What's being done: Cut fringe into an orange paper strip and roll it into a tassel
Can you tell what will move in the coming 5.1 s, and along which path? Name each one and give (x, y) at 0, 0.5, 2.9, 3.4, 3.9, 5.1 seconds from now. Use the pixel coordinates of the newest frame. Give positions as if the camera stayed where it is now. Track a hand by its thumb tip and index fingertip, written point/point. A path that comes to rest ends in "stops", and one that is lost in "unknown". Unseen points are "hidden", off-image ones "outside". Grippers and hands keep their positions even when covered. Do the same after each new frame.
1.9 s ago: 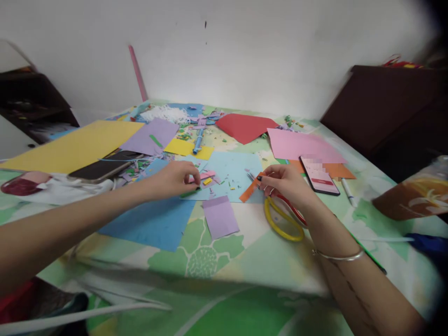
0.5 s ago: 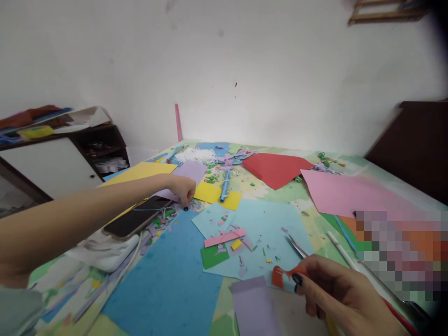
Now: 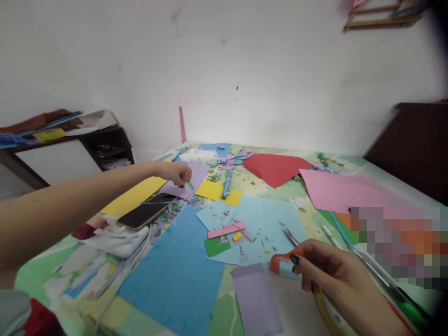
orange paper strip: (281, 264) (283, 271) hidden (283, 266) (303, 279) outside
tangled bundle of white string: (198, 156) (198, 156) (182, 126) (181, 108) (187, 113) (120, 100)
left hand: (186, 187)/(189, 185) (183, 202)/(185, 199) (176, 108)/(170, 105) (171, 63)/(169, 63) (169, 18)/(174, 27) (57, 8)/(64, 8)

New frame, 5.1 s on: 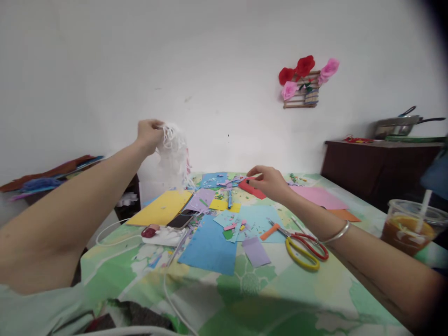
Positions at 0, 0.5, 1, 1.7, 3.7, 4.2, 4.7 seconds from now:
tangled bundle of white string: (174, 156) (210, 171) (195, 182) (214, 217) (208, 237) (199, 213) (189, 178)
left hand: (172, 133)/(169, 129) (200, 127)/(201, 127) (187, 133)/(192, 135) (230, 189)/(232, 175) (227, 218)/(228, 213) (200, 188)/(199, 189) (201, 143)/(195, 143)
right hand: (250, 182)/(247, 179) (228, 190)/(233, 166) (267, 159)/(266, 159) (254, 173)/(247, 169) (276, 176)/(274, 177) (291, 164)/(295, 165) (269, 183)/(269, 182)

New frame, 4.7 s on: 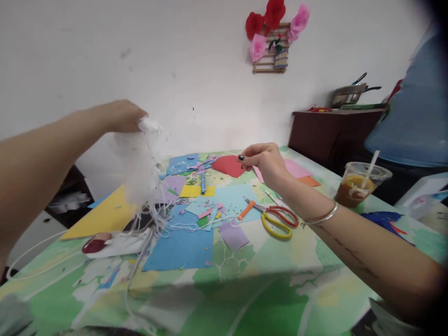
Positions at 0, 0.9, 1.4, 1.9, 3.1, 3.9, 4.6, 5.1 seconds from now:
tangled bundle of white string: (142, 166) (167, 186) (167, 186) (174, 190) (167, 190) stops
scissors with yellow and red handles: (274, 217) (274, 217) (274, 217) (274, 217) (274, 217) (272, 214) (248, 202) (226, 190)
left hand: (148, 116)/(141, 117) (213, 202)/(215, 196) (211, 190)/(212, 185) (183, 179)/(181, 175) (221, 240)/(223, 231) (225, 239)/(222, 236) (227, 237)/(227, 239) (226, 240)/(231, 241)
right hand: (243, 162)/(242, 161) (233, 202)/(233, 199) unknown

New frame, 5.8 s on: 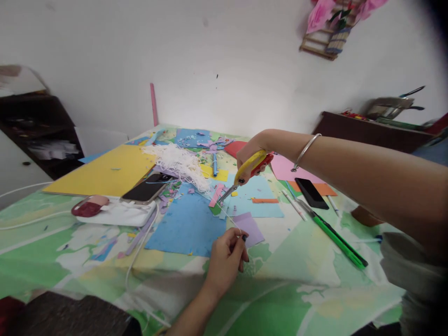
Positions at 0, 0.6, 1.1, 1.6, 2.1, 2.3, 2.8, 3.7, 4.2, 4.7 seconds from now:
scissors with yellow and red handles: (246, 172) (240, 175) (266, 173) (319, 241) (325, 248) (325, 248) (325, 248) (325, 248) (325, 248) (324, 244)
short length of white string: hidden (232, 224) (234, 225) (245, 205) (273, 193) (263, 191) (268, 198) (262, 185) (263, 185) (268, 191)
left hand: (244, 236)/(248, 238) (245, 237)/(248, 239) (239, 230)/(242, 225) (243, 200)/(245, 205) (271, 185)/(277, 190) (267, 182)/(269, 184) (262, 185)/(264, 188) (261, 176)/(260, 173) (261, 177)/(261, 173) (259, 185)/(258, 183)
right hand: (240, 178)/(247, 171) (235, 191)/(247, 180) (260, 186)/(268, 185) (325, 246)/(310, 233) (279, 204)/(271, 191) (267, 200)/(261, 203) (275, 209)/(276, 216) (270, 195)/(268, 193) (270, 195)/(269, 193) (319, 242)/(313, 235)

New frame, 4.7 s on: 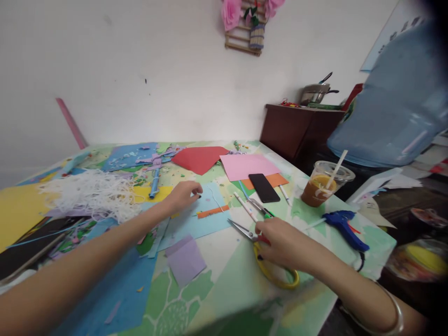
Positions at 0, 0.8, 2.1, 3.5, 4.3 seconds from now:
scissors with yellow and red handles: (267, 250) (263, 257) (226, 211) (226, 211) (242, 205)
small purple paper rectangle: (186, 259) (163, 266) (111, 272) stops
left hand: (203, 195)/(203, 193) (166, 244)/(169, 241) (175, 214)/(181, 214) (182, 213)/(184, 215) (178, 214)/(179, 215)
right hand: (264, 248)/(259, 240) (262, 254)/(260, 241) (224, 193)/(219, 194) (199, 210)/(197, 209) (247, 215)/(248, 205)

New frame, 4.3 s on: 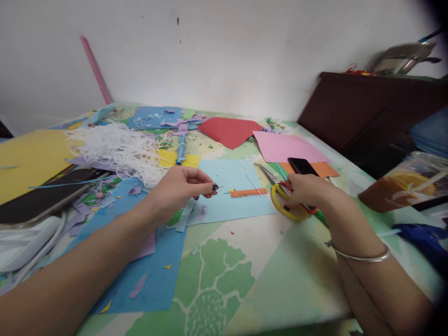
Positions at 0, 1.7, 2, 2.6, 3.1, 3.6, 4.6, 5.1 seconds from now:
scissors with yellow and red handles: (285, 192) hidden (288, 156) (269, 182) (253, 203) (255, 203) (255, 203) (272, 180)
tiny white and yellow craft piece: (221, 189) hidden hidden (207, 186) (200, 166) stops
left hand: (217, 188)/(216, 190) (202, 218)/(200, 220) (203, 217)/(203, 216) (209, 181)/(203, 179) (205, 170)/(196, 162) (202, 169)/(193, 160) (204, 171)/(194, 162) (205, 169)/(197, 164)

